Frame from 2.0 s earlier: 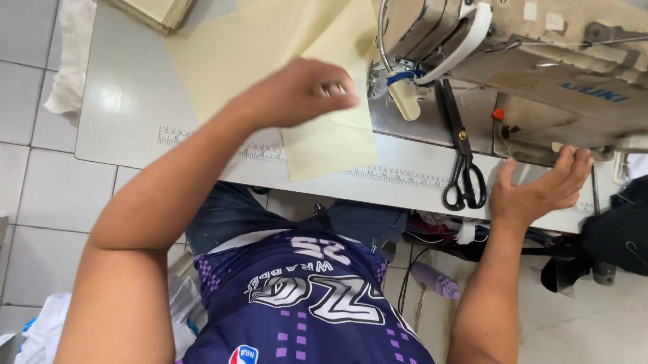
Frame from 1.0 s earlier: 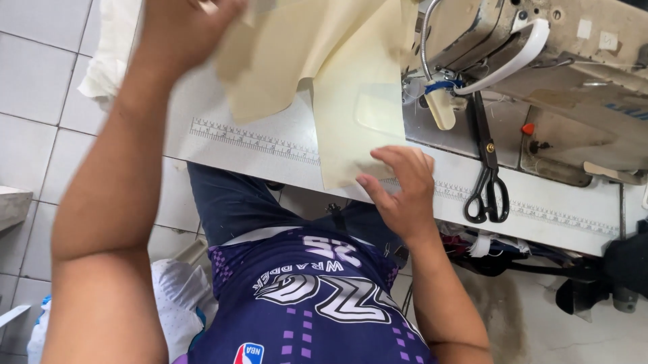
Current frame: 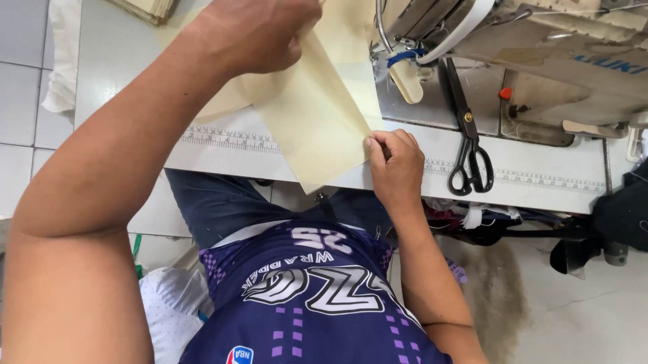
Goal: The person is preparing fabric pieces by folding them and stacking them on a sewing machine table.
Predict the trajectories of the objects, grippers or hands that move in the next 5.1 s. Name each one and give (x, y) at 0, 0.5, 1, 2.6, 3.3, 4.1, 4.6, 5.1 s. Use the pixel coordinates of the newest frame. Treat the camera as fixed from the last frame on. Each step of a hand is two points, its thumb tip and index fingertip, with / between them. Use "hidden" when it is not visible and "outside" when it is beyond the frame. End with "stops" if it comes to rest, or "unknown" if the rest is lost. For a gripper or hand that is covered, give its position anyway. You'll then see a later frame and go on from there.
joined cream fabric panels: (349, 61) (349, 61) (349, 61) (349, 61) (220, 73) (219, 72) (223, 71) (225, 67)
cream fabric panel: (304, 111) (342, 91) (327, 103) (334, 104) (304, 62) (298, 54) (313, 63) (303, 49)
right hand: (371, 142)/(367, 143) (379, 143)/(393, 123) (380, 147)/(394, 124) (390, 147)/(408, 124) (393, 126)/(397, 107) (503, 107)/(517, 89) (527, 135)/(589, 124) (522, 134)/(581, 125)

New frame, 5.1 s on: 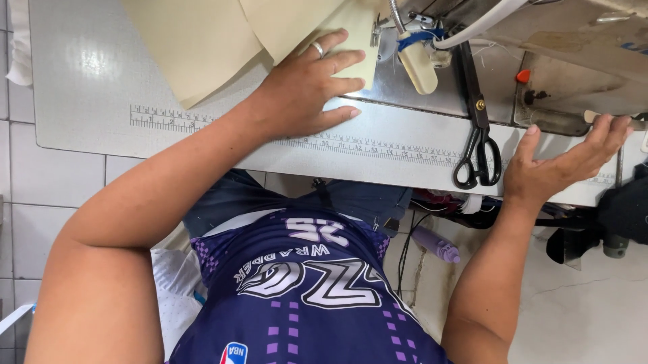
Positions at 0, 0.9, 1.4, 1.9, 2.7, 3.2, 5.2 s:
joined cream fabric panels: (202, 45) (152, 28) (152, 28) (152, 28) (152, 28) hidden hidden
cream fabric panel: (299, 20) outside outside outside hidden hidden hidden
left hand: (357, 114)/(361, 89) (309, 32)/(310, 30) unknown
right hand: (538, 123)/(606, 116) (540, 130)/(602, 120) (534, 127)/(603, 115) (532, 129)/(602, 118) (533, 130)/(602, 117) (533, 130)/(602, 117) (542, 139)/(581, 126)

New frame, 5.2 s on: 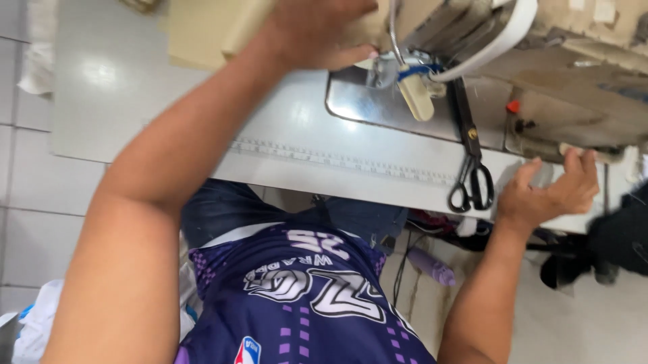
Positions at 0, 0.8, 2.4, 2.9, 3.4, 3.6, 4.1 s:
pair of cream fabric panels: hidden (267, 16) (272, 58) stops
cream fabric panel: hidden hidden hidden hidden outside (241, 8) (296, 106)
right hand: (540, 161)/(576, 150) (527, 157)/(585, 146) (337, 164)/(350, 153) (337, 163)/(351, 153) (308, 128)/(314, 98) (295, 95)/(284, 86) (359, 133)/(347, 128)

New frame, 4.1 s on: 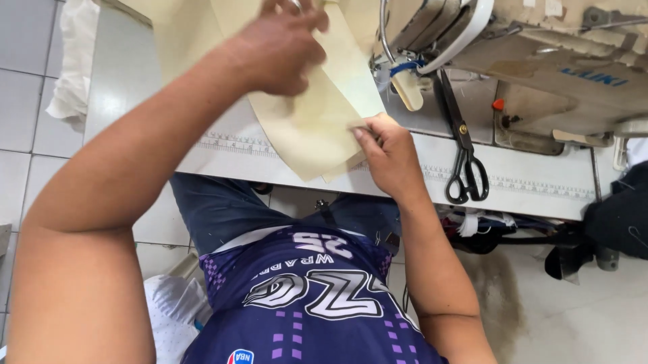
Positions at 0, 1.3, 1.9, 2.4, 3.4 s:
pair of cream fabric panels: (349, 66) (349, 66) (225, 62) (214, 66) (202, 69)
cream fabric panel: (299, 111) (328, 99) (317, 64) (301, 70) (291, 66)
left hand: (297, 80)/(302, 83) (339, 50)/(342, 46) (375, 143)/(373, 130) (364, 136)/(368, 105) (362, 144)/(365, 87)
right hand: (356, 131)/(346, 128) (394, 129)/(412, 107) (394, 131)/(412, 109) (403, 122)/(405, 115) (518, 146)/(582, 135)

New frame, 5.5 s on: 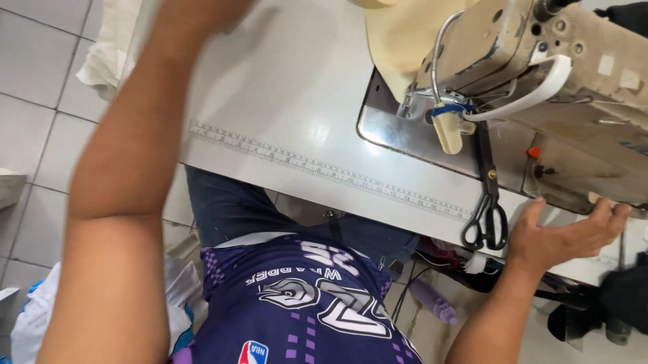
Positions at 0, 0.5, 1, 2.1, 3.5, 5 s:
pair of cream fabric rectangles: hidden hidden (229, 7) (291, 113) (291, 115) (288, 118)
right hand: (543, 199)/(604, 200) (542, 201)/(606, 201) (541, 203)/(603, 203) (517, 216)/(539, 214) (384, 196)/(382, 196) (381, 195)/(378, 199)

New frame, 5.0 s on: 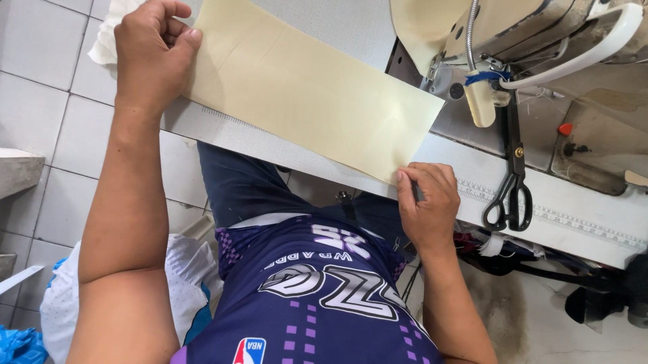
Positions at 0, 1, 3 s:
left hand: (193, 33)/(189, 16) (403, 174)/(424, 127) unknown
right hand: (401, 172)/(397, 176) (455, 179)/(462, 168) (578, 180)/(646, 180)

